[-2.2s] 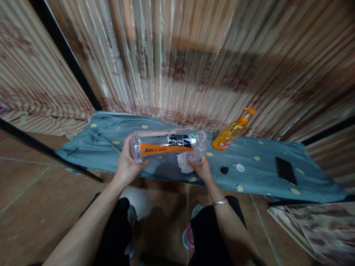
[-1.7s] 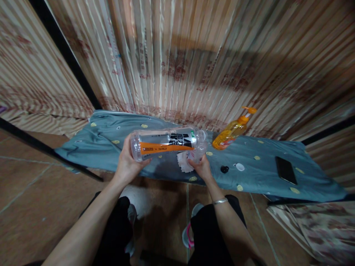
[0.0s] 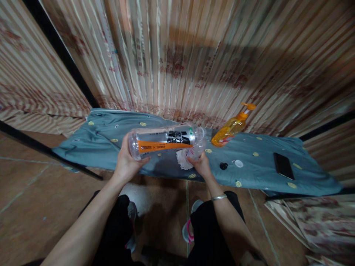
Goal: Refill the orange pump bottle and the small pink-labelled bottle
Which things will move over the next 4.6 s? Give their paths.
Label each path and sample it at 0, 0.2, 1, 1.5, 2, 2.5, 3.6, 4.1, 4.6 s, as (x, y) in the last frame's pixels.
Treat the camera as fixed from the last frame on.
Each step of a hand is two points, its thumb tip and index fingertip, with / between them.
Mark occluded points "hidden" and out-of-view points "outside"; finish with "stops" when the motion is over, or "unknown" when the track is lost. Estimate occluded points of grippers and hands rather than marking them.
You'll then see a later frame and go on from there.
left hand: (151, 154)/(136, 132) (152, 155)/(137, 132) (150, 155)/(137, 132) (153, 156)/(138, 133) (156, 162)/(138, 133) (154, 160)/(137, 134) stops

